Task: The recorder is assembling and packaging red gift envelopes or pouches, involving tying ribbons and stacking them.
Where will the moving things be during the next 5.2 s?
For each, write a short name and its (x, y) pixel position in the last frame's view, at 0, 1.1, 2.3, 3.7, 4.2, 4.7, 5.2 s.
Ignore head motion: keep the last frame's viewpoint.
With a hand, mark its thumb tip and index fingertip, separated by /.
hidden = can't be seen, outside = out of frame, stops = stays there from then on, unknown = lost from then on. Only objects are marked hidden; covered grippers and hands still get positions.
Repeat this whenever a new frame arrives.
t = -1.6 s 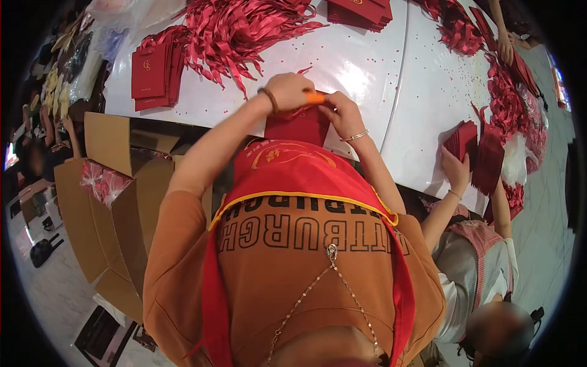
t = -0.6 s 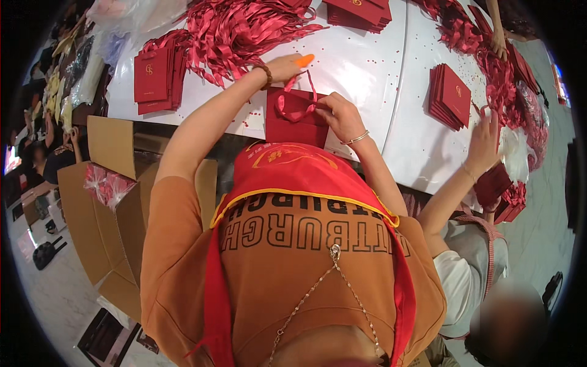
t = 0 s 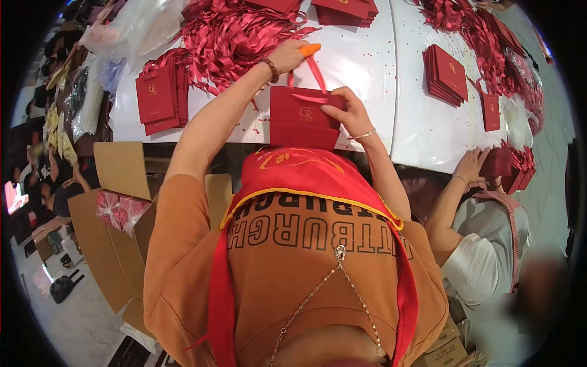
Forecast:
red paper gift bag with gold logo: (305, 117) (317, 113) (316, 121) (312, 127) (309, 129) (305, 131) (317, 124)
red satin ribbon: hidden (238, 88) (254, 100) (261, 98) (273, 120) (307, 102) (289, 113)
left hand: (316, 45)/(313, 54) (253, 109)/(256, 102) (305, 98)/(307, 95) (306, 100)/(304, 96) (302, 103)/(294, 100) (311, 74)/(309, 74) (264, 127)/(269, 119)
right hand: (326, 111)/(330, 101) (321, 94)/(320, 86) (313, 101)/(314, 93) (309, 104)/(312, 99) (308, 110)/(310, 104) (309, 116)/(310, 111) (320, 105)/(324, 95)

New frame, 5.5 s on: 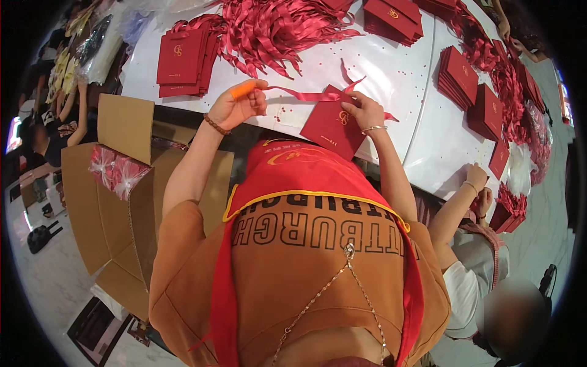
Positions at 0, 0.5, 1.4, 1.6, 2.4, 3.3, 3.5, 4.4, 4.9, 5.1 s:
red satin ribbon: (304, 95) (303, 95) (297, 104) (298, 103) (300, 103) (304, 104) stops
left hand: (252, 87)/(269, 86) (285, 68)/(291, 62) (341, 112)/(336, 111) (343, 112)/(337, 111) (348, 111)/(337, 112) (349, 108)/(343, 106) (346, 108)/(344, 105) (345, 110)/(348, 103) stops
right hand: (344, 104)/(349, 95) (330, 103)/(336, 95) (351, 114)/(356, 105) stops

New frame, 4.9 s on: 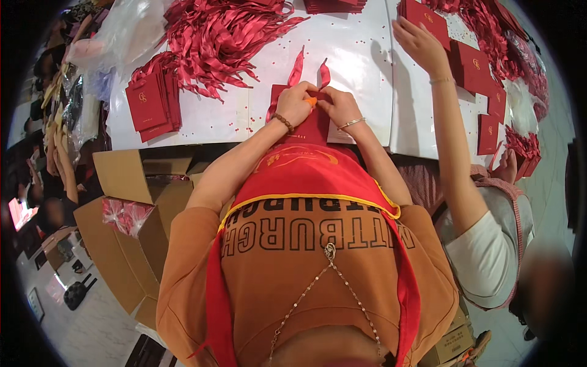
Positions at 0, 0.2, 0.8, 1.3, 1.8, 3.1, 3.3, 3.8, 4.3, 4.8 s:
red paper gift bag with gold logo: (300, 117) (299, 117) (297, 119) (296, 119) (299, 118) (290, 118) (289, 117) (288, 120) (278, 122) (241, 104)
red satin ribbon: (271, 110) (272, 111) (271, 112) (269, 113) (274, 112) (283, 101) (281, 99) (282, 106) (273, 79) (240, 72)
left hand: (311, 98)/(313, 92) (313, 100)/(315, 93) (312, 99)/(311, 95) (311, 103)/(314, 92) (314, 105)/(311, 93) (297, 69)/(295, 75) (282, 67)/(279, 73) (287, 73)/(292, 67) (273, 46)/(269, 56) (223, 82)/(214, 72)
right hand: (320, 102)/(320, 94) (320, 103)/(319, 92) (319, 106)/(317, 94) (320, 109)/(318, 95) (322, 109)/(318, 96) (310, 106)/(309, 96) (310, 106)/(310, 96) (308, 107)/(308, 97) (295, 114)/(300, 82) (256, 67)/(263, 60)

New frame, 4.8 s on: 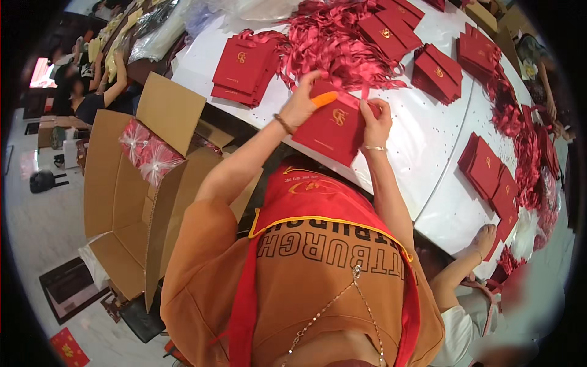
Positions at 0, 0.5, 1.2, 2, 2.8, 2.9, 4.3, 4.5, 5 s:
red paper gift bag with gold logo: (331, 123) (235, 62) (243, 73) hidden hidden hidden hidden hidden hidden
stack of red gift bags with ribbon handles: (245, 70) (245, 70) (242, 75) (381, 129) (367, 140) (366, 141) (368, 149) (367, 147) (378, 155)
left hand: (332, 96)/(325, 82) (226, 52)/(226, 47) (233, 69)/(238, 62) (363, 138)/(385, 108) (339, 90)/(368, 107) (334, 90)/(363, 103) (350, 167)/(352, 121) (346, 160)/(345, 125) (348, 160)/(361, 141)
right hand: (362, 102)/(369, 100) (255, 72)/(268, 63) (242, 90)/(276, 64) (369, 156)/(402, 126) (364, 160)/(410, 132) (365, 160)/(409, 133) (358, 179)/(408, 140) (365, 163)/(393, 142) (373, 162)/(385, 146)

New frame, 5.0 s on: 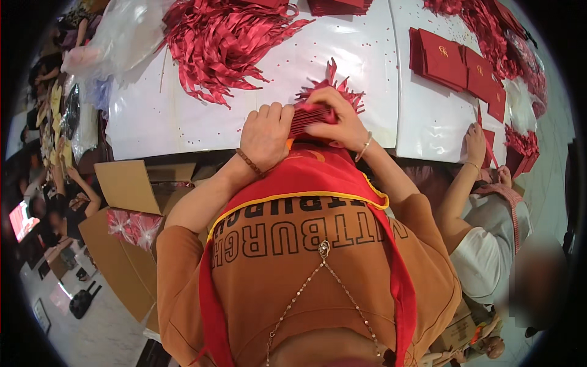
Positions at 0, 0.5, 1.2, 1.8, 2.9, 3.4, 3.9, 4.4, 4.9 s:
stack of red gift bags with ribbon handles: (307, 119) (311, 120) (303, 108) (292, 99) (163, 118) (160, 126) (154, 129) (139, 126) (159, 132)
left hand: (288, 135)/(288, 111) (288, 133)/(286, 111) (285, 119)/(281, 97) (273, 118)/(274, 92) (151, 118)/(156, 105) (143, 129)/(156, 115) (136, 133)/(155, 113) unknown
right hand: (309, 127)/(314, 102) (359, 89)/(370, 77) (314, 131)/(321, 83) (310, 103)/(318, 97) (212, 65)/(214, 71) (157, 73)/(166, 83) (156, 91)/(157, 86) (151, 112)/(140, 88) (156, 97)/(158, 88)

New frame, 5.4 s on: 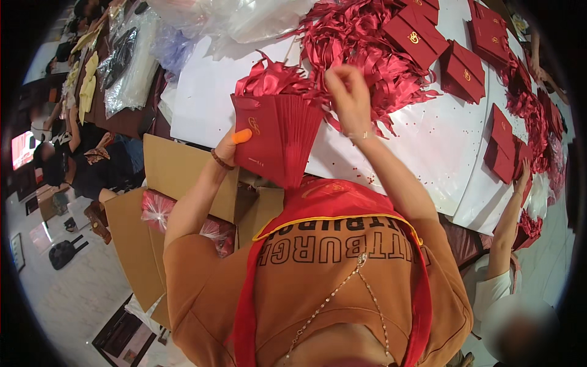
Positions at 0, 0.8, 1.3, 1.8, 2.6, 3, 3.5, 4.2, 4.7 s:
stack of red gift bags with ribbon handles: (275, 138) (279, 120) (269, 124) (210, 111) (224, 61) (225, 55) (214, 63) (211, 76) (217, 64)
large clear plastic bag: (248, 18) (248, 18) (248, 18) (248, 18) outside outside stops
left hand: (249, 132)/(266, 114) (270, 136)/(266, 111) (257, 128)/(259, 99) (198, 99)/(207, 92) (216, 47)/(221, 49) (214, 45)/(214, 42) (201, 50)/(209, 43) (217, 50)/(217, 38) (202, 50)/(206, 41)
right hand: (327, 78)/(330, 66) (296, 142)/(295, 96) (279, 114)/(290, 86) (217, 91)/(231, 73) (250, 2)/(259, 1) (243, 61)/(246, 51) (237, 24)/(224, 29) (234, 48)/(238, 50) (274, 79)/(281, 53)

